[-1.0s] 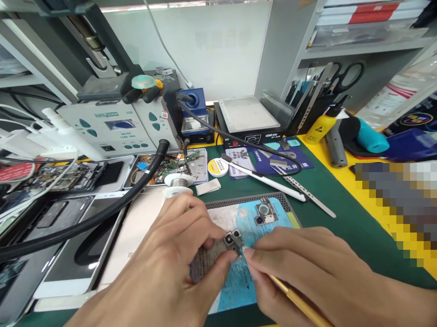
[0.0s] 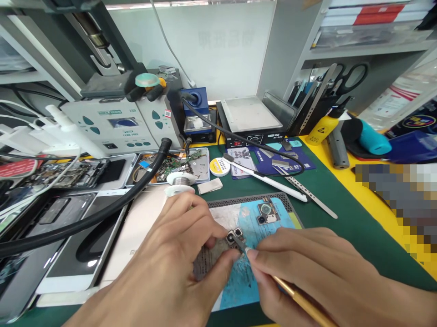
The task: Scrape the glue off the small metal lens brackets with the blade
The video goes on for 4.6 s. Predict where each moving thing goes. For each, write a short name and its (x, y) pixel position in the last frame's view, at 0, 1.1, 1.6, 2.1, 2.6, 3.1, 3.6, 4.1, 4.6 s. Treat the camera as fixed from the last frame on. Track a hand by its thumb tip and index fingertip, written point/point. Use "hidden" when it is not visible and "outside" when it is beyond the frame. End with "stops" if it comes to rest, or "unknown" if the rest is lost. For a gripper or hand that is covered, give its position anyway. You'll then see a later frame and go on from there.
gold-handled craft knife: (292, 292) (294, 289) (319, 283) (317, 288) (357, 260) (345, 234) (344, 236) (343, 237) (347, 236)
left hand: (224, 242)/(227, 249) (225, 242)/(228, 249) (221, 242)/(234, 241) (224, 240)/(235, 238) (228, 241)/(236, 235) (225, 244)/(234, 240) (227, 242)/(238, 237) (224, 236)/(231, 245) (216, 234)/(229, 240)
right hand: (269, 252)/(259, 271) (268, 252)/(256, 270) (289, 249)/(282, 266) (291, 258)/(278, 271) (277, 248)/(283, 255) (290, 247)/(278, 244) (287, 251)/(278, 245) (286, 252)/(276, 245) (285, 251)/(274, 244)

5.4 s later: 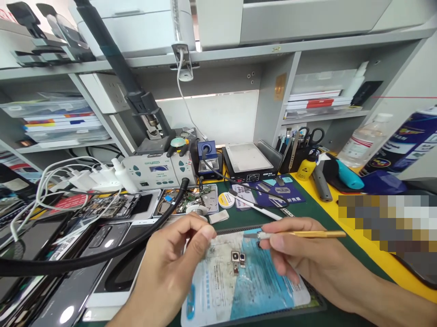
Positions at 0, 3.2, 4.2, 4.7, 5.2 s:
gold-handled craft knife: (296, 234) (313, 216) (306, 217) (306, 217) (310, 217)
right hand: (264, 241)/(258, 236) (274, 215)/(283, 228) (269, 216)/(279, 229) (271, 217)/(278, 229) (277, 218)/(280, 230)

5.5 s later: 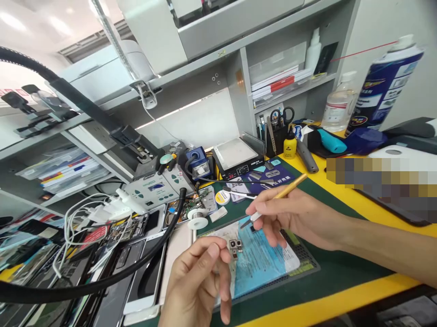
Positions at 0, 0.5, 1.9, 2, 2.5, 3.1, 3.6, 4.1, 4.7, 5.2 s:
gold-handled craft knife: (276, 199) (278, 205) (277, 223) (277, 224) (279, 226) (280, 227) (284, 231) (285, 232) stops
left hand: (225, 243)/(229, 246) (234, 252)/(237, 251) (246, 257)/(250, 287) (246, 257)/(250, 283) (248, 260)/(250, 288) (255, 268)/(255, 291) (256, 267)/(252, 294) (256, 266)/(253, 297) stops
right hand: (254, 207)/(252, 217) (256, 219)/(252, 227) (260, 251)/(255, 250) (261, 253)/(256, 253) (262, 256)/(256, 256) (265, 258)/(259, 258) (270, 268)/(264, 268) (272, 268)/(264, 270) (272, 269)/(265, 272) (272, 271)/(265, 275)

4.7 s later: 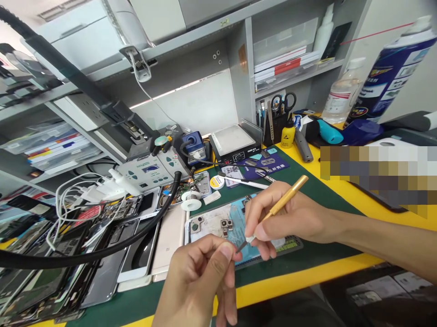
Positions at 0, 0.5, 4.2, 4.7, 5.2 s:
gold-handled craft knife: (274, 210) (274, 211) (268, 174) (267, 176) (266, 172)
right hand: (258, 241)/(251, 244) (258, 242)/(252, 246) (246, 183)/(245, 186) (242, 185)/(242, 190) (241, 184)/(242, 183)

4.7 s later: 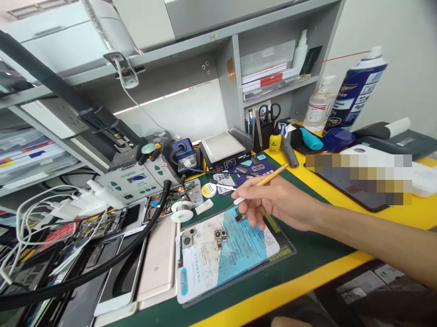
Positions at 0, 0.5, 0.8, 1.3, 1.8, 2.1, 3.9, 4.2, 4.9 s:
gold-handled craft knife: (259, 183) (258, 180) (251, 184) (252, 184) (251, 185) (251, 183) (252, 190) stops
right hand: (236, 194)/(236, 199) (235, 193)/(235, 191) (231, 201)/(242, 205) (230, 206)/(241, 208) (231, 208)/(241, 209) (229, 202)/(240, 206) (235, 202)/(228, 203) (233, 201)/(225, 202) (231, 200)/(224, 201)

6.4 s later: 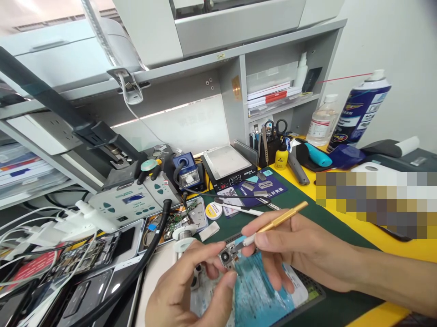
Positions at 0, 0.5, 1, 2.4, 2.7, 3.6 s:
gold-handled craft knife: (271, 225) (271, 226) (271, 226) (270, 227) (269, 224) (272, 237)
small metal dual-lens bracket: (229, 255) (228, 256) (228, 256) (227, 257) (222, 252) (240, 285)
right hand: (254, 241)/(243, 238) (253, 239)/(243, 236) (254, 241)/(242, 238) (256, 235)/(246, 237) (255, 230)/(246, 232) (261, 262)/(259, 260)

